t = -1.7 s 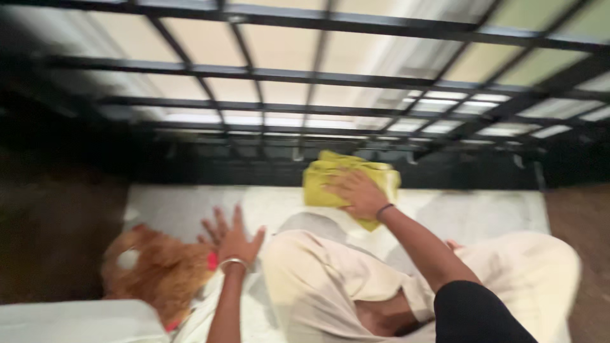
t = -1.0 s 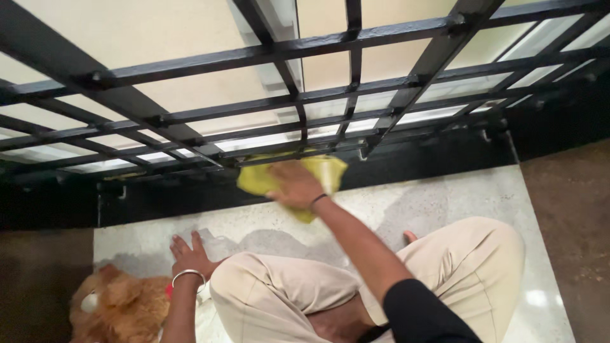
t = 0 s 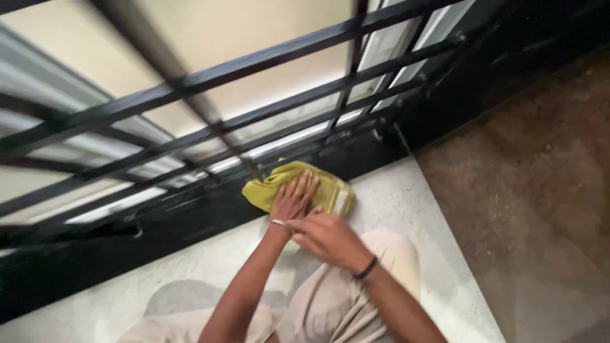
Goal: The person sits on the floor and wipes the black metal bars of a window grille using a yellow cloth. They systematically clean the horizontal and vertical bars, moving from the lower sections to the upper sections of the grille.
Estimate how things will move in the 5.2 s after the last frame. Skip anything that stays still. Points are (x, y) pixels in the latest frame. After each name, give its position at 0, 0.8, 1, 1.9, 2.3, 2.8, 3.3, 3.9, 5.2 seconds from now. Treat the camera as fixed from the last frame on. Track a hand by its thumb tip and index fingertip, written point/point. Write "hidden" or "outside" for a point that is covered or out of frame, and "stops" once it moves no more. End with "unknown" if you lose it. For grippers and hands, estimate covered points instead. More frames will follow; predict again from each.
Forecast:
yellow cloth: (300, 191) (340, 177) (348, 175) (382, 167) (388, 172) (355, 142) (353, 168) (254, 242) (178, 247)
left hand: (321, 207)/(315, 176) (338, 191)/(326, 159) (343, 188)/(341, 158) (306, 238)/(288, 182) (302, 234)/(283, 182) (304, 230)/(283, 180) (307, 234)/(288, 182) (206, 259)/(206, 249) outside/(65, 311)
right hand: (297, 239)/(291, 223) (282, 222)/(277, 208) (309, 194)/(305, 184) (349, 180)/(365, 144) (368, 166)/(378, 145) (387, 116)/(379, 119) (355, 172)/(365, 152) (223, 268)/(234, 223) (155, 274)/(134, 252)

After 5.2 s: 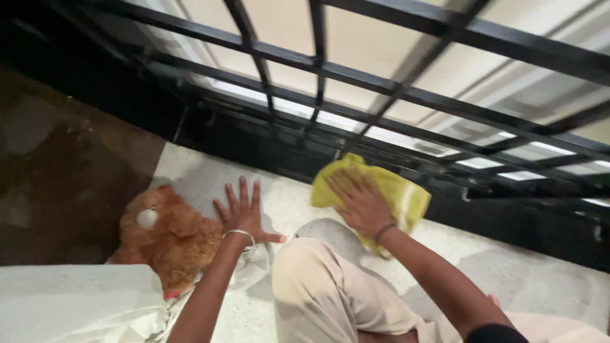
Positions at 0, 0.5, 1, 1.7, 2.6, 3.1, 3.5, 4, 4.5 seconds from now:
yellow cloth: (372, 200) (245, 148) (340, 202) (378, 201) (449, 230) (541, 251) outside outside outside
left hand: (284, 243)/(254, 181) (287, 236)/(258, 182) (292, 248)/(266, 187) (341, 240)/(313, 181) (334, 237)/(312, 178) (321, 234)/(297, 179) (322, 234)/(308, 175) (435, 234)/(446, 210) (501, 276)/(520, 236)
right hand: (336, 206)/(335, 176) (215, 174)/(204, 145) (319, 216)/(312, 180) (347, 189)/(360, 165) (431, 250)/(419, 224) (503, 219)/(519, 207) outside outside (601, 246)/outside

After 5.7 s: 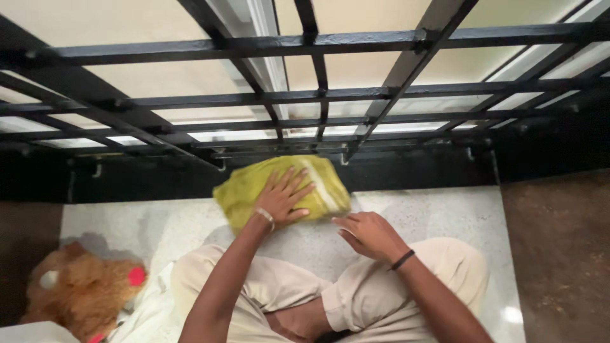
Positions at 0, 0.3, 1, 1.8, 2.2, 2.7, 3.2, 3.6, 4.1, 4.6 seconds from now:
yellow cloth: (281, 192) (311, 189) (262, 203) (198, 200) (198, 202) (131, 194) (126, 201) (169, 211) (320, 191) (346, 200)
left hand: (310, 213)/(315, 184) (333, 204)/(339, 176) (289, 198)/(275, 173) (216, 213)/(213, 194) (222, 206)/(211, 187) (161, 186)/(144, 172) (156, 191)/(132, 171) (196, 211)/(178, 187) (342, 205)/(348, 180) (312, 185)/(309, 175)
right hand: (337, 234)/(330, 222) (337, 219)/(333, 210) (355, 194)/(362, 180) (337, 220)/(358, 168) (349, 218)/(367, 165) (356, 212)/(375, 159) (357, 216)/(376, 161) (348, 216)/(364, 161) (359, 239)/(354, 217) (366, 203)/(377, 193)

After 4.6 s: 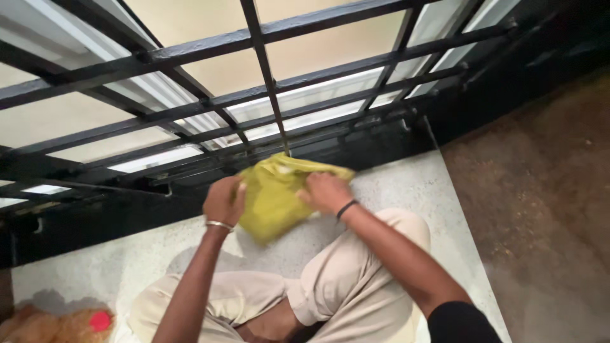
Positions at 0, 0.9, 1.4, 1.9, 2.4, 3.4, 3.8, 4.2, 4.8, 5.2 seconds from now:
yellow cloth: (282, 193) (367, 159) (400, 152) (398, 160) (415, 168) (405, 181) (376, 184) (407, 180) (305, 224) (252, 254)
left hand: (245, 187)/(240, 178) (268, 203)/(224, 170) (269, 200)/(226, 167) (266, 202)/(225, 169) (262, 203)/(221, 170) (272, 202)/(230, 169) (268, 204)/(225, 172) (267, 205)/(224, 172) (223, 215)/(217, 196) (221, 275)/(210, 217)
right hand: (301, 192)/(312, 180) (353, 174)/(353, 152) (370, 143)/(383, 127) (370, 172)/(372, 153) (413, 128)/(418, 115) (388, 159)/(398, 122) (357, 170)/(350, 143) (367, 169)/(375, 134) (278, 252)/(255, 244) (269, 221)/(269, 209)

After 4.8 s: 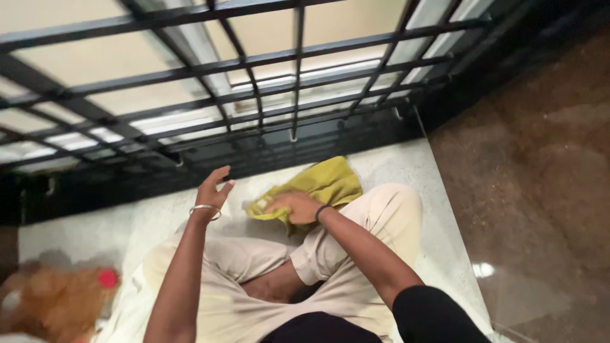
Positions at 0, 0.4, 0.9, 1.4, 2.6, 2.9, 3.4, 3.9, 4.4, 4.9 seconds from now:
yellow cloth: (313, 191) (276, 194) (285, 184) (283, 185) (271, 182) (269, 154) (283, 197) (282, 195) (281, 188) (278, 190)
left hand: (239, 181)/(234, 164) (247, 212)/(238, 168) (258, 200)/(253, 189) (252, 201)/(243, 187) (142, 157)/(140, 145) (158, 165)/(145, 146) (204, 221)/(207, 212) (215, 191)/(214, 176) (241, 216)/(245, 204) (249, 176)/(264, 172)
right hand: (288, 214)/(268, 205) (295, 163)/(299, 148) (307, 160)/(308, 134) (329, 196)/(338, 191) (375, 119)/(390, 75) (377, 111)/(375, 90) (372, 182)/(363, 175) (349, 165)/(342, 156) (334, 182)/(333, 174) (287, 175)/(285, 163)

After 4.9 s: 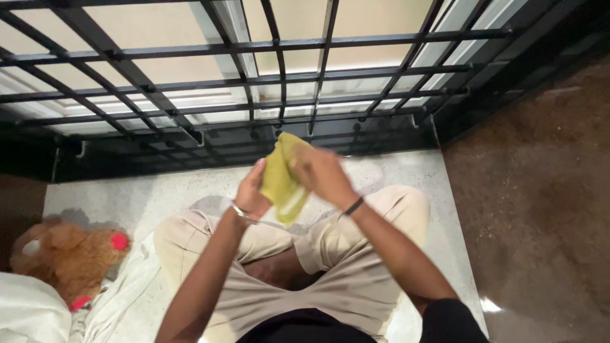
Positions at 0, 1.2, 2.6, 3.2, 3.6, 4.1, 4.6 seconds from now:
yellow cloth: (288, 177) (373, 72) (408, 98) (360, 98) (360, 88) (344, 112) (350, 115)
left hand: (262, 162)/(276, 160) (344, 60)/(335, 41) (376, 25)/outside (370, 18)/outside (376, 18)/outside (379, 23)/outside (373, 29)/outside
right hand: (299, 162)/(297, 151) (346, 86)/(352, 59) (380, 108)/(409, 83) (347, 100)/(347, 84) (341, 95)/(342, 66) (327, 124)/(334, 93) (336, 112)/(334, 99)

